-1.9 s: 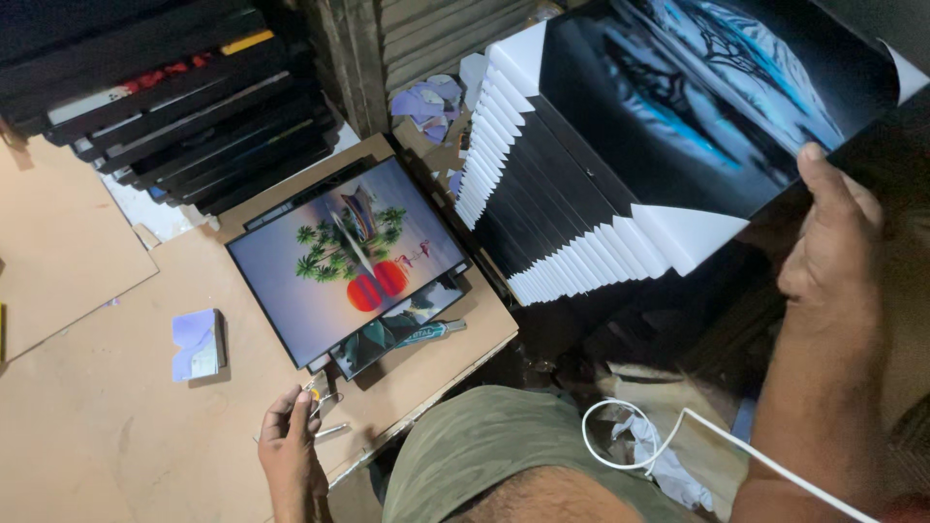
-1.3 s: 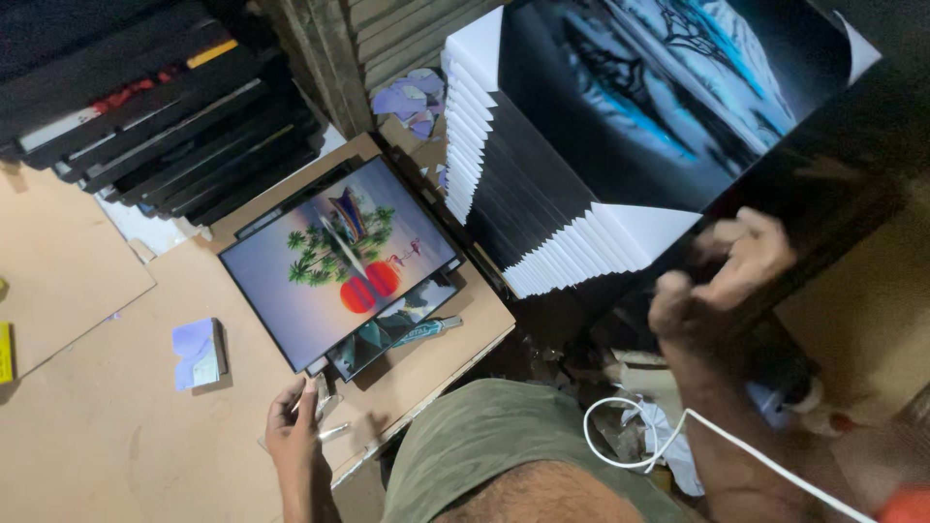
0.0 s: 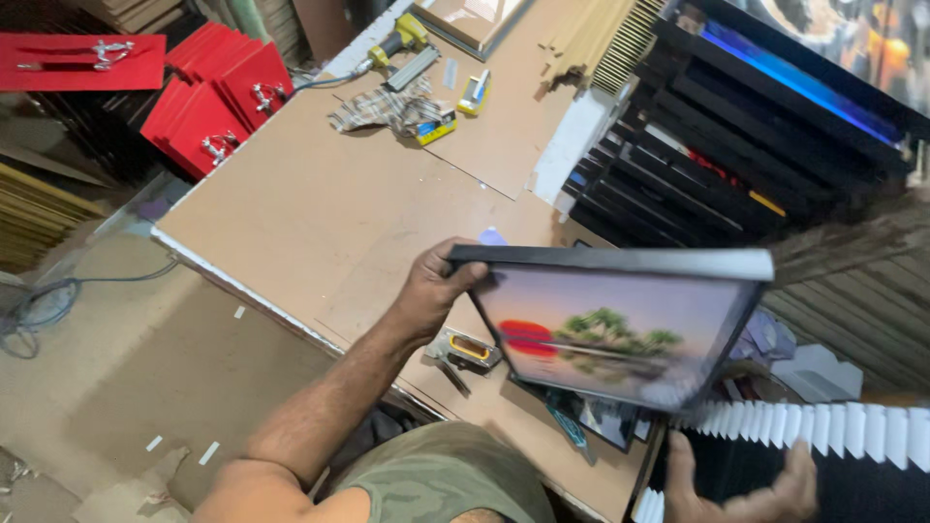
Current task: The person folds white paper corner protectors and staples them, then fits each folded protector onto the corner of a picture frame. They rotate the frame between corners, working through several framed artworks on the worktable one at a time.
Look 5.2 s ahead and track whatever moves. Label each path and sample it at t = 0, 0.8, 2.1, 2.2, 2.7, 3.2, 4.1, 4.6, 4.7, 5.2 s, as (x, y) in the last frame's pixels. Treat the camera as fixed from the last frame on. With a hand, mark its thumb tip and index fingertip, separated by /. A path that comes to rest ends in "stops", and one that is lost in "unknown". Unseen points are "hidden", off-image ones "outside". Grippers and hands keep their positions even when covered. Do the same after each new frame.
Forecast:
framed sunset and palm island picture: (610, 328) (301, 252) (268, 236) (264, 236) (269, 236) (262, 265) (320, 288) stops
metal staple gun with yellow grip: (465, 353) (465, 353) (465, 353) (465, 353) (465, 353) (465, 353) (466, 386) (438, 372) (437, 371) (462, 362)
white paper corner protector: hidden (459, 231) (395, 262) (392, 261) (393, 257) (370, 286) (398, 341) stops
left hand: (484, 271)/(488, 260) (211, 223)/(199, 182) (374, 259)/(383, 222) (374, 259)/(378, 221) (368, 256)/(380, 238) (365, 295)/(374, 256) (403, 362)/(397, 348) (397, 354)/(398, 343) (396, 354)/(395, 343) (302, 373)/(304, 364)
right hand: (687, 439)/(822, 455) (432, 255)/(451, 246) (397, 286)/(410, 274) (395, 282)/(403, 274) (394, 284)/(404, 273) (371, 274)/(359, 286) (446, 386)/(464, 380) (412, 371)/(431, 370) (408, 368)/(430, 371) (433, 346)/(459, 345)

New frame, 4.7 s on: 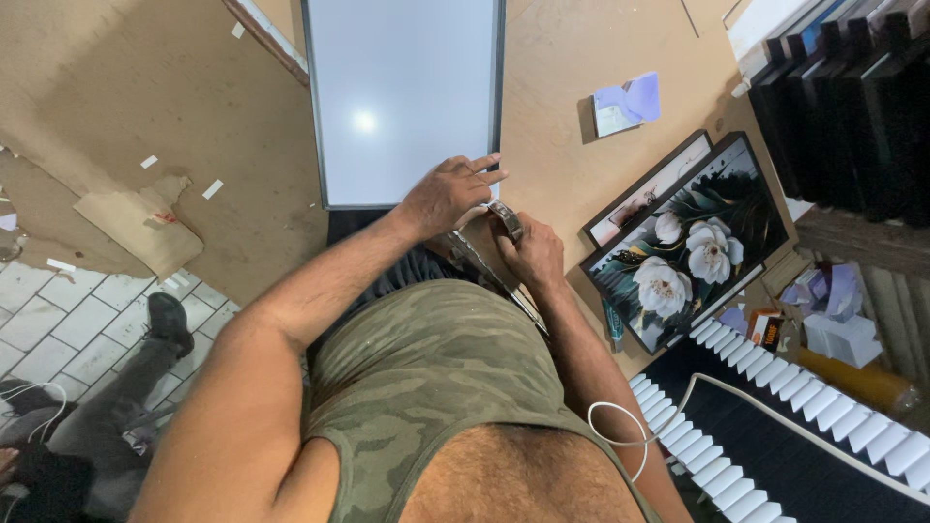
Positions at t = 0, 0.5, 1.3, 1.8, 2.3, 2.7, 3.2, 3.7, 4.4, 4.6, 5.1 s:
framed sunset and palm island picture: (407, 80) (405, 70) (387, 171) (431, 45) outside outside (487, 27) outside outside outside outside
metal staple gun with yellow grip: (507, 221) (546, 229) (554, 248) (554, 248) (554, 248) (554, 248) (554, 248) (555, 246) (503, 181) (503, 174) (542, 205)
white paper corner protector: (496, 190) (488, 196) (599, 284) (676, 214) hidden hidden hidden outside outside outside outside
white paper corner protector: hidden hidden (621, 105) (795, 121) (680, 81) (632, 90) (628, 104) (530, 142) (500, 137) (500, 137) (485, 127)
left hand: (488, 209)/(492, 197) (362, 192)/(368, 183) (478, 249)/(502, 187) (647, 164)/(705, 9) (647, 61)/outside (555, 77)/(571, 39) (621, 78)/outside (526, 162)/(532, 142) (491, 156)/(505, 136) (488, 156)/(497, 136) (239, 17)/(255, 12)
right hand: (491, 225)/(512, 232) (535, 214)/(564, 222) (611, 102)/(616, 94) (774, 164)/(822, 145) (682, 120)/(717, 116) (635, 124)/(685, 97) (689, 121)/(663, 150) (538, 259)/(573, 245) (490, 179)/(502, 181) (486, 168)/(502, 170) (578, 114)/(616, 109)

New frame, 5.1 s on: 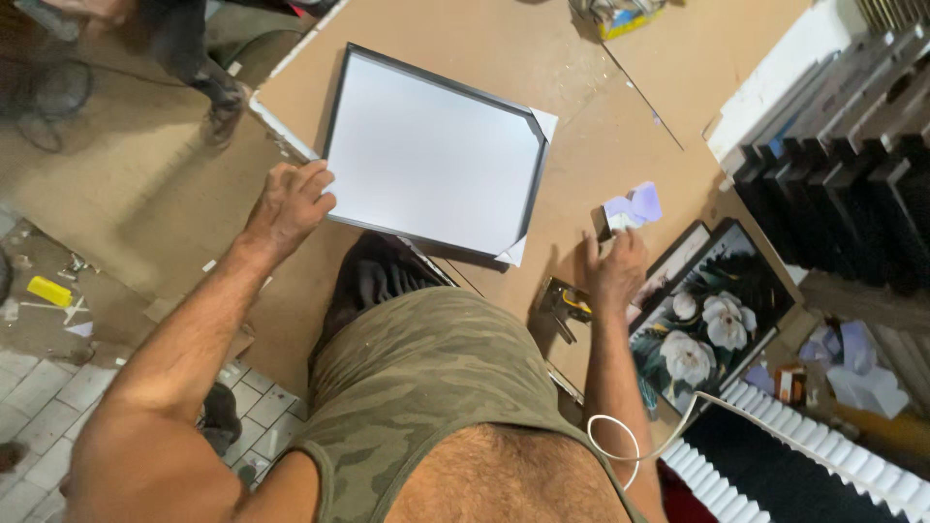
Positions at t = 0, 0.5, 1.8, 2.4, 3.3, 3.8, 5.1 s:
framed sunset and palm island picture: (433, 155) (409, 255) (445, 194) (466, 259) (463, 204) (463, 205) (552, 256)
metal staple gun with yellow grip: (568, 302) (568, 302) (568, 302) (567, 308) (564, 316) (551, 314) (595, 329)
white paper corner protector: (545, 123) hidden hidden hidden hidden hidden (409, 202)
white paper corner protector: (513, 254) (513, 317) hidden hidden hidden hidden hidden
white paper corner protector: hidden (614, 210) (600, 212) (585, 315) (529, 284) (531, 284) (703, 341)
left hand: (325, 198)/(337, 194) (451, 262)/(451, 208) (568, 213)/(571, 171) (581, 347)/(626, 302) (529, 303)/(530, 287) (528, 300)/(527, 287) (611, 292)/(643, 247)
right hand: (585, 232)/(616, 226) (592, 208)/(606, 203) (599, 231)/(629, 219) (577, 272)/(567, 300) (549, 318)/(568, 321) (532, 307)/(546, 310) (764, 218)/(765, 215)

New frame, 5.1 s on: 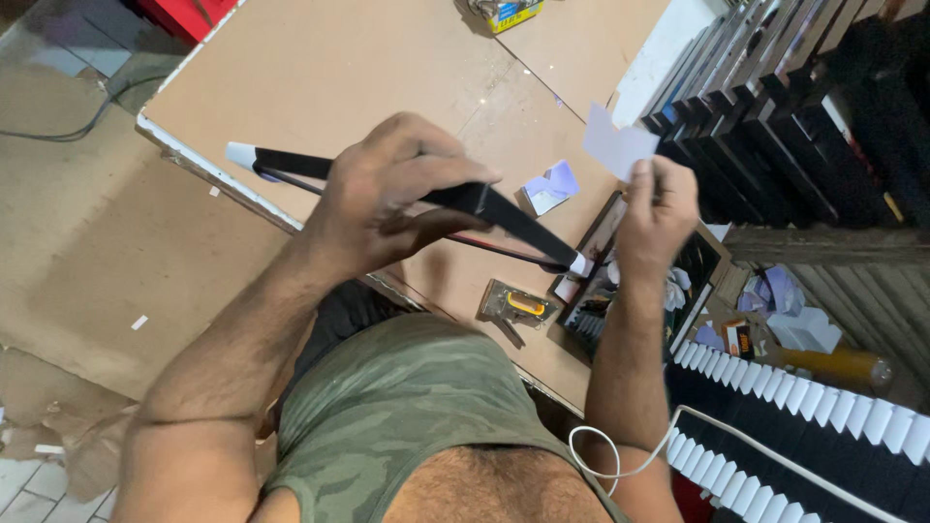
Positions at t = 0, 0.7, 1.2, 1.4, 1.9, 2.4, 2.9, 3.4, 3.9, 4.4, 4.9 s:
framed sunset and palm island picture: (429, 211) (397, 171) (395, 182) (398, 191) (350, 147) (348, 154) (348, 154) (400, 181) (855, 361) outside outside
metal staple gun with yellow grip: (517, 307) (517, 307) (517, 307) (517, 307) (514, 308) (473, 282) (460, 275) (516, 303) (512, 295) stops
white paper corner protector: (243, 154) (253, 112) (258, 120) (260, 121) (210, 185) (248, 218) (248, 218) (224, 202) hidden hidden hidden
white paper corner protector: hidden hidden hidden hidden (266, 57) (258, 66) (258, 66) (311, 116) hidden hidden hidden
white paper corner protector: (581, 266) hidden hidden hidden (475, 102) (459, 113) (459, 113) (527, 143) hidden hidden hidden
white paper corner protector: (618, 142) (549, 187) (543, 227) (537, 242) (469, 227) (450, 241) (450, 241) (501, 226) hidden hidden hidden
left hand: (483, 230)/(493, 171) (523, 188)/(500, 121) (512, 238)/(512, 208) (518, 253)/(544, 203) (465, 251)/(462, 228) (449, 259)/(448, 241) (451, 258)/(453, 239) (409, 228)/(406, 217) (643, 253)/(658, 223) (604, 347)/(596, 325) (599, 336)/(580, 307)
right hand: (641, 161)/(642, 159) (574, 215)/(594, 204) (565, 203)/(554, 218) (552, 207)/(534, 212) (491, 324)/(520, 293) (462, 278)/(471, 279) (448, 272)/(463, 267) (521, 293)/(543, 289) (794, 504)/outside outside outside

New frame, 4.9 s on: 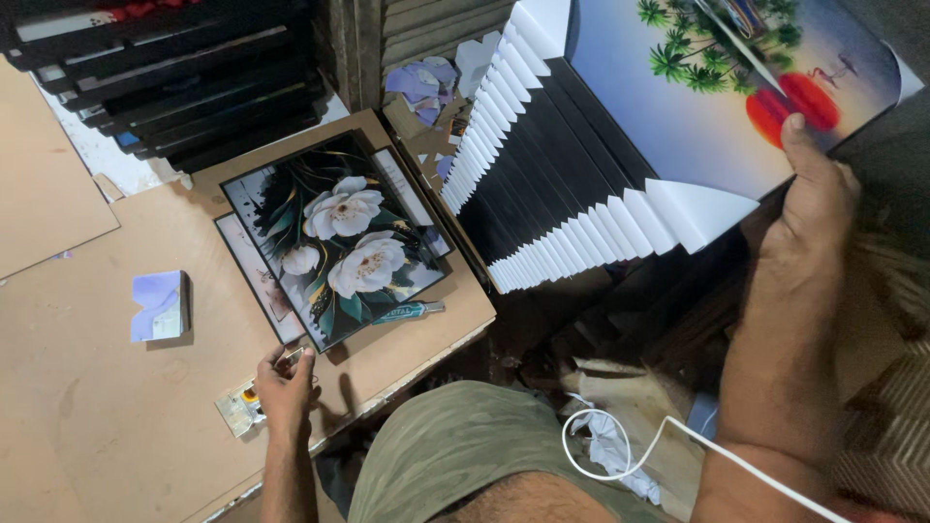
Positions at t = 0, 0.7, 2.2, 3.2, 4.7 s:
framed sunset and palm island picture: (727, 73) (704, 73) (691, 116) hidden hidden
framed white flower picture: (333, 240) (333, 240) (322, 239) outside outside
white paper corner protector: hidden hidden hidden (82, 349) outside
left hand: (311, 342)/(287, 339) (333, 355)/(311, 354) (287, 314)/(282, 310) outside outside
right hand: (798, 117)/(788, 114) (797, 141)/(785, 143) (637, 266)/(706, 254) (75, 372)/(81, 363) outside

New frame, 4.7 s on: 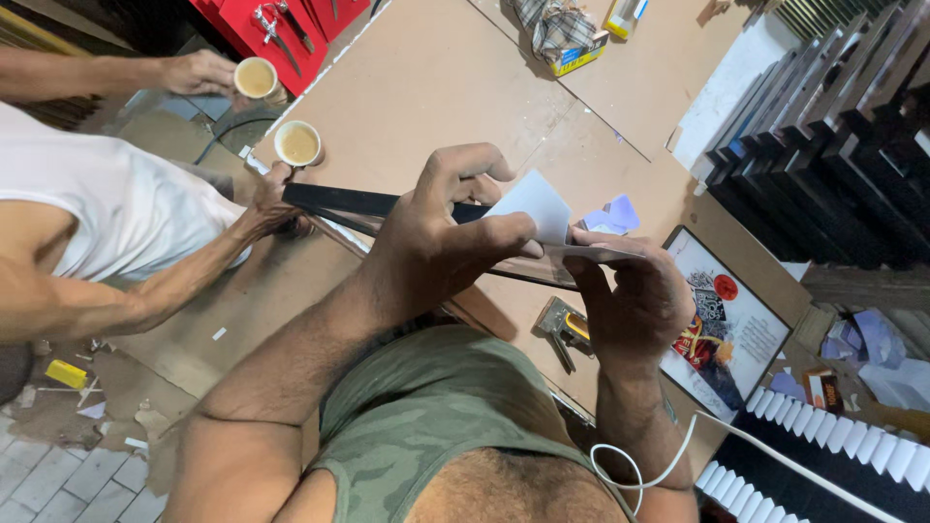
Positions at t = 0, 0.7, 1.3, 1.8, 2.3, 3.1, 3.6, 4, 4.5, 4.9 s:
framed white flower picture: (450, 240) (436, 313) (459, 268) (451, 262) (451, 262) (452, 275) (469, 236) (457, 211) (452, 207) (456, 224)
metal staple gun with yellow grip: (567, 328) (567, 328) (565, 346) (552, 354) (557, 355) (602, 360) stops
white paper corner protector: (549, 225) (577, 358) (542, 340) (536, 330) (536, 330) (596, 335) (622, 315) hidden hidden hidden
white paper corner protector: hidden hidden hidden hidden hidden (604, 219) (706, 167) (610, 222) (601, 240) (580, 271)
left hand: (530, 250)/(525, 221) (574, 388)/(597, 348) (538, 354)/(540, 347) (533, 351)/(533, 336) (539, 349)/(538, 335) (357, 345)/(387, 318) (562, 254)/(577, 201) (585, 222)/(594, 159) (567, 256)/(560, 216) (558, 283)/(591, 227)
right hand: (567, 261)/(604, 244) (575, 294)/(570, 319) (562, 365)/(576, 352) (548, 365)/(560, 361) (544, 357)/(556, 357) (582, 226)/(596, 222) (741, 211)/(742, 201) (629, 263)/(651, 249) (600, 271)/(633, 248) (581, 237)/(570, 254)

